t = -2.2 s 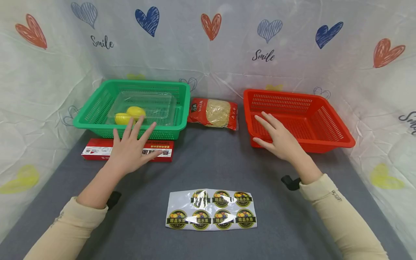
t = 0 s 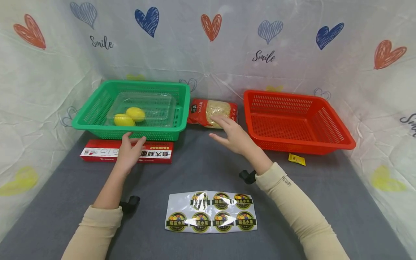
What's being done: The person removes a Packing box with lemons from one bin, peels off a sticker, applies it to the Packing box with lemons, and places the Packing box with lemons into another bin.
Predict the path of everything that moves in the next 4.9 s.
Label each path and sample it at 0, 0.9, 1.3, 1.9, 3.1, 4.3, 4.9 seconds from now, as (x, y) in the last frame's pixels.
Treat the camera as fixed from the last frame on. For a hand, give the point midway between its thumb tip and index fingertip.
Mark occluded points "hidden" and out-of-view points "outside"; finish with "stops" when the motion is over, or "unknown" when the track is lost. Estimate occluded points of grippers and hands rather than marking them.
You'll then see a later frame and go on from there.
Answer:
right hand: (209, 127) (190, 130) (188, 126) (178, 120) (160, 118) (157, 112) (157, 110)

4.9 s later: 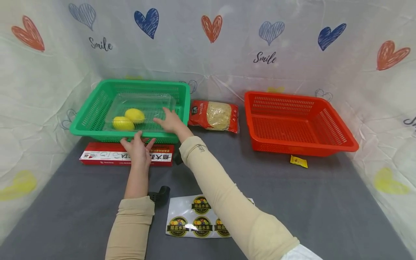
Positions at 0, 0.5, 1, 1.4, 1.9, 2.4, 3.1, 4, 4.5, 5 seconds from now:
clear plastic box with lemons: (141, 111) (140, 111) (140, 110) (141, 110) (142, 110) (143, 109) (145, 103) (148, 100) (157, 99) (171, 104)
right hand: (157, 112) (156, 111) (158, 108) (158, 109) (160, 109) (159, 109) (164, 104) (176, 99) (190, 100) (209, 106)

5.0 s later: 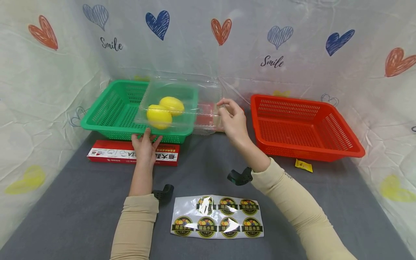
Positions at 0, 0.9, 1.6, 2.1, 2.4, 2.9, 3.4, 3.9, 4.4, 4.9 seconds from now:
clear plastic box with lemons: (181, 104) (206, 118) (221, 135) (226, 148) (225, 155) (223, 161) (221, 165) (222, 162) (221, 159) (221, 158)
right hand: (218, 107) (245, 125) (260, 145) (265, 158) (265, 165) (263, 172) (258, 176) (254, 172) (253, 169) (252, 168)

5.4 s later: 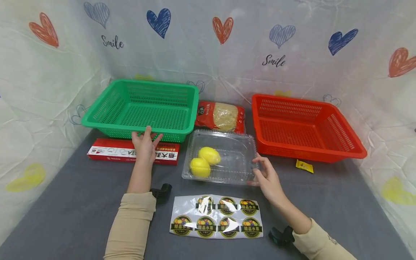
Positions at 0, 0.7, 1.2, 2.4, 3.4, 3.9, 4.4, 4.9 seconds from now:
left hand: (144, 126) (145, 126) (149, 129) (169, 164) (184, 195) (190, 203) (194, 206) (194, 207)
right hand: (252, 167) (252, 164) (253, 165) (256, 175) (222, 194) (212, 199) (206, 201) (206, 200)

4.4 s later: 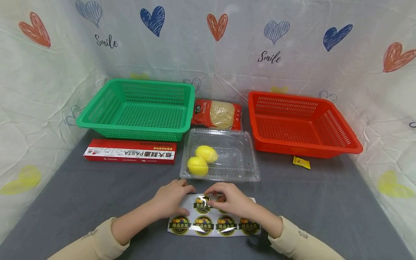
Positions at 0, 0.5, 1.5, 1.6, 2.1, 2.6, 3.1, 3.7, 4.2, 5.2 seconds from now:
round black and gold sticker: (203, 204) (203, 204) (203, 202) (203, 202) (203, 202) (203, 202) (204, 203) (210, 198) (213, 192) (213, 177)
left hand: (192, 205) (192, 205) (192, 204) (192, 204) (192, 204) (191, 204) (192, 204) (191, 202) (201, 196) (203, 175)
right hand: (204, 199) (204, 199) (203, 199) (203, 199) (203, 199) (205, 199) (207, 196) (213, 191) (216, 186) (220, 176)

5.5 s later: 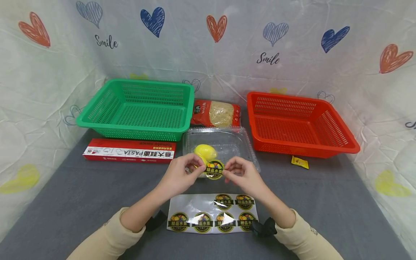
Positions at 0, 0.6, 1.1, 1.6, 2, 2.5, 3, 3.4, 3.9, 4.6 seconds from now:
round black and gold sticker: (214, 170) (217, 154) (218, 144) (219, 144) (218, 145) (218, 145) (218, 145) (218, 146) (218, 149) (218, 150)
left hand: (203, 169) (207, 156) (209, 145) (210, 145) (211, 145) (211, 145) (213, 147) (213, 148) (214, 151) (213, 152)
right hand: (222, 172) (225, 154) (224, 143) (224, 143) (224, 143) (224, 144) (222, 145) (222, 146) (223, 151) (223, 152)

